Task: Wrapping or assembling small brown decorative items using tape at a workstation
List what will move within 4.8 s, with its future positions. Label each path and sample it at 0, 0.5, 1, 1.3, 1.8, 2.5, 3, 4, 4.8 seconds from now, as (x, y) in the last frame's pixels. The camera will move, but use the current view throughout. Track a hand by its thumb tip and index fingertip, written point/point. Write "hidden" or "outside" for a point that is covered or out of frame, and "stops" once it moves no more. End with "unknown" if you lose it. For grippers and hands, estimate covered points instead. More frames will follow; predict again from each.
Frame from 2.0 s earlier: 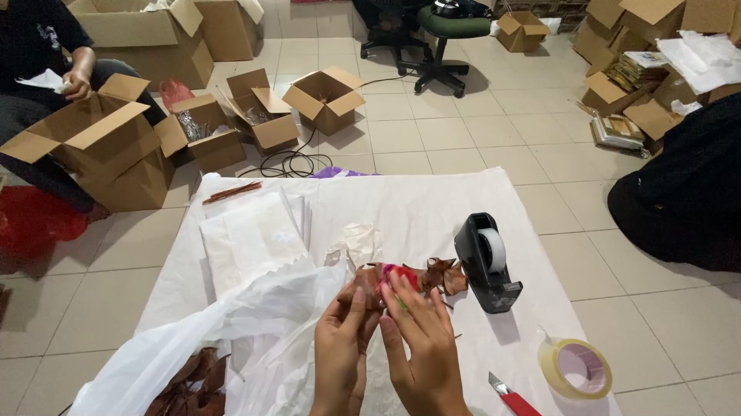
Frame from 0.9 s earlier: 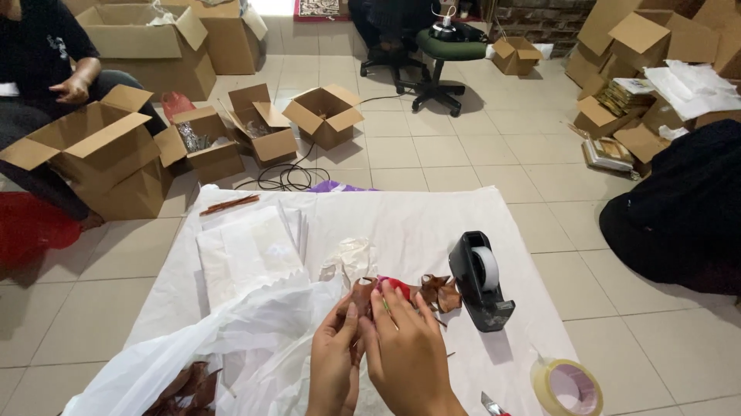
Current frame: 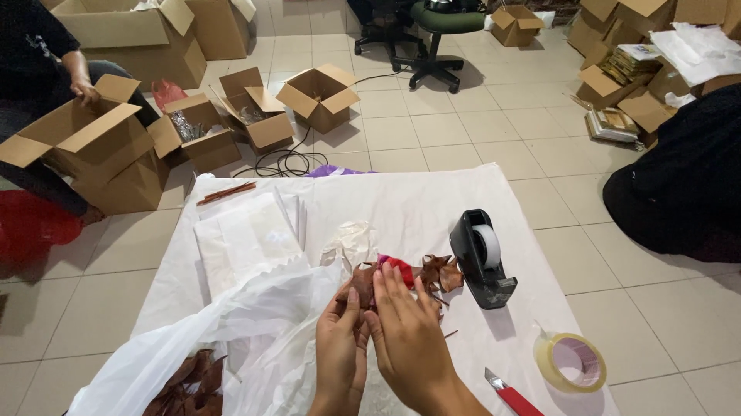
brown dried leaf: (364, 283) (363, 283) (352, 280) (357, 267) (354, 275) (364, 272) (371, 272) (385, 281) (369, 275)
small red patterned cloth: (397, 272) (397, 271) (386, 272) (392, 258) (388, 271) (394, 268) (388, 288) (410, 283) (390, 279)
left hand: (355, 291)/(358, 276) (352, 291)/(358, 274) (339, 286)/(345, 272) (348, 269)/(356, 254) (336, 265)/(348, 251) (351, 276)/(357, 264) (358, 275)/(365, 261) (372, 280)/(381, 271) (371, 281)/(377, 264)
right hand: (369, 315)/(373, 273) (367, 317)/(375, 273) (355, 326)/(361, 279) (368, 309)/(370, 265) (409, 285)/(383, 261) (381, 298)/(370, 266) (382, 302)/(376, 268) (417, 280)/(412, 269) (388, 286)/(386, 266)

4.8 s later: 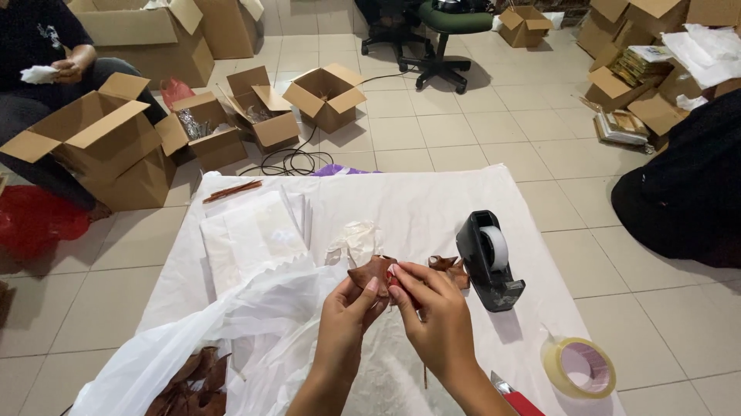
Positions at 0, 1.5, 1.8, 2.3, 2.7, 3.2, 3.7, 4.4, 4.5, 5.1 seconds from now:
small red patterned cloth: (396, 280) (387, 300) (404, 293) (389, 297) (389, 298) (401, 297) (384, 303) (400, 309) stops
left hand: (377, 281)/(383, 264) (365, 281)/(372, 271) (376, 285)/(384, 274) (374, 283)/(375, 272) (374, 285)/(376, 275) (379, 294)/(376, 280) (367, 288)/(364, 275) (380, 299)/(378, 288) stops
right hand: (394, 287)/(392, 267) (386, 296)/(381, 279) (404, 283)/(404, 265) (389, 295)/(384, 276) (391, 295)/(385, 279) (399, 287)/(396, 269) (388, 301)/(380, 283) (400, 303)/(394, 286) (397, 307)/(389, 288) (403, 302)/(397, 286)

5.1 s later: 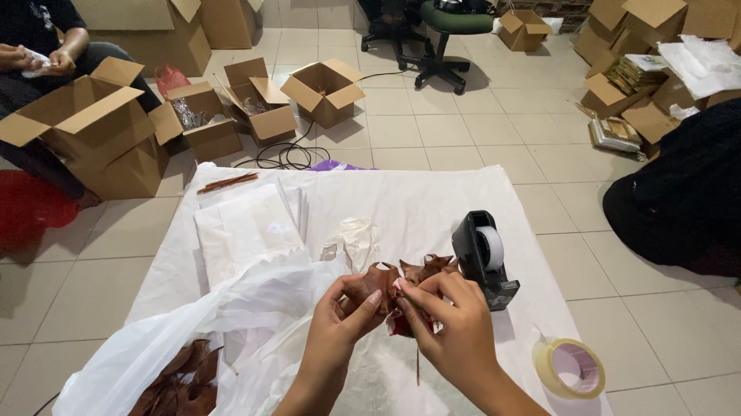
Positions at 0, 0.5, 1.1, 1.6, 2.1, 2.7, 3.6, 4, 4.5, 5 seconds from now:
small red patterned cloth: (401, 311) (406, 314) (406, 315) (419, 307) (399, 323) (415, 311) (416, 312) (404, 322) (412, 315) (402, 305)
left hand: (379, 296)/(375, 284) (385, 295)/(382, 291) (384, 297)/(383, 288) (390, 303)/(386, 285) (380, 296)/(375, 286) (392, 305)/(383, 292) (388, 304)/(381, 289) (377, 295)/(372, 283) (380, 298)/(387, 284) (368, 293)/(379, 280)
right hand: (402, 300)/(397, 283) (406, 302)/(402, 287) (404, 302)/(402, 288) (416, 290)/(412, 274) (399, 309)/(393, 295) (416, 293)/(411, 281) (414, 295)/(411, 283) (397, 310)/(394, 299) (412, 294)/(406, 281) (397, 305)/(394, 292)

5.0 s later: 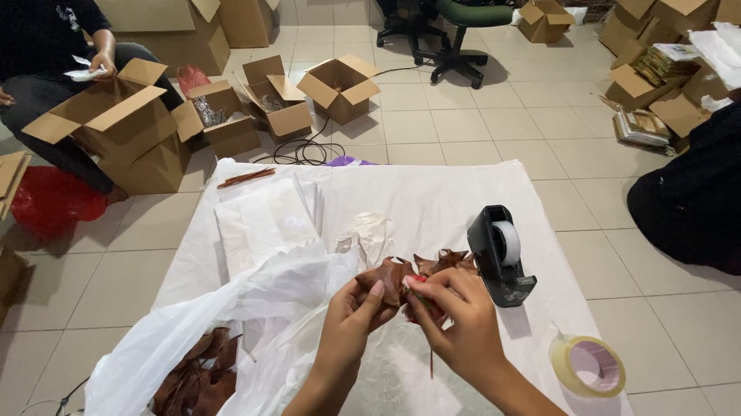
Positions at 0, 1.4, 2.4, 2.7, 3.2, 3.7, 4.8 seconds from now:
small red patterned cloth: (416, 296) (408, 300) (412, 311) (420, 307) (424, 307) (416, 311) (426, 309)
right hand: (410, 295)/(407, 282) (411, 299)/(399, 283) (410, 302)/(404, 287) (419, 294)/(413, 280) (423, 286)/(418, 275) (413, 296)/(407, 282) (424, 287)/(418, 271)

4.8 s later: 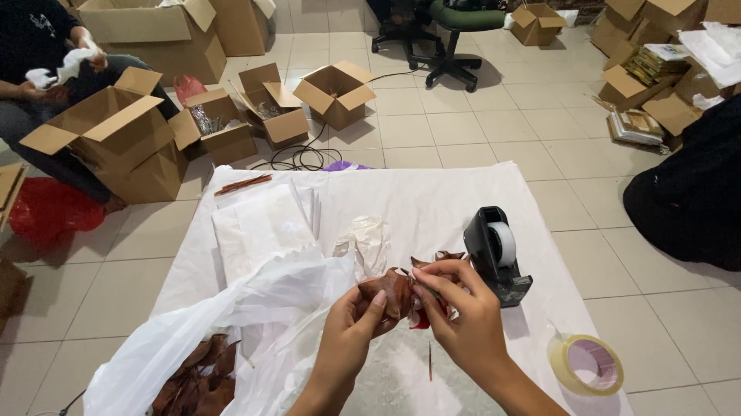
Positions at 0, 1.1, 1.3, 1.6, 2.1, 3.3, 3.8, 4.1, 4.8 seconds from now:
brown dried leaf: (389, 291) (382, 288) (381, 286) (388, 291) (380, 286) (384, 323) (396, 332) (397, 335) (396, 339)
small red patterned cloth: (420, 310) (409, 302) (402, 309) (421, 309) (403, 309) (409, 347) (413, 324) (413, 327) (419, 309)
left hand: (385, 294)/(394, 286) (380, 290)/(391, 283) (377, 290)/(390, 286) (383, 292)/(394, 286) (379, 290)/(391, 283) (378, 285)/(380, 305) (398, 293)/(404, 310) (398, 296)/(397, 318) (395, 296)/(395, 324)
right hand: (418, 288)/(412, 273) (408, 297)/(400, 282) (402, 302)/(392, 289) (418, 287)/(410, 272) (403, 300)/(392, 287) (395, 322)/(384, 307) (405, 305)/(399, 294) (404, 314)/(400, 319) (398, 313)/(388, 308)

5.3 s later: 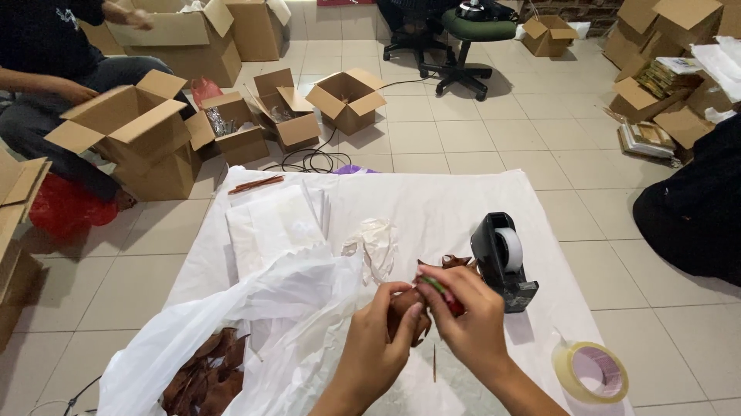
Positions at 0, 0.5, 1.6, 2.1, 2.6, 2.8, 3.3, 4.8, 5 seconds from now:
brown dried leaf: (406, 312) (405, 318) (396, 320) (391, 315) (397, 319) (391, 313) (406, 320) (368, 270) (367, 277)
small red patterned cloth: (438, 292) (436, 297) (402, 305) (398, 298) (401, 297) (389, 304) (416, 282) (379, 281) (393, 269)
left hand: (418, 309)/(414, 295) (397, 296)/(411, 299) (386, 292)/(401, 292) (379, 287)/(396, 294) (386, 292)/(401, 293) (375, 287)/(393, 285) (404, 306)/(405, 310) (359, 264)/(375, 247) (384, 277)/(382, 250)
right hand: (421, 286)/(418, 268) (416, 295)/(409, 277) (407, 316)/(391, 283) (401, 314)/(390, 276) (402, 308)/(395, 277) (394, 319)/(382, 289) (418, 295)/(408, 270) (370, 329)/(372, 282) (375, 317)/(391, 267)

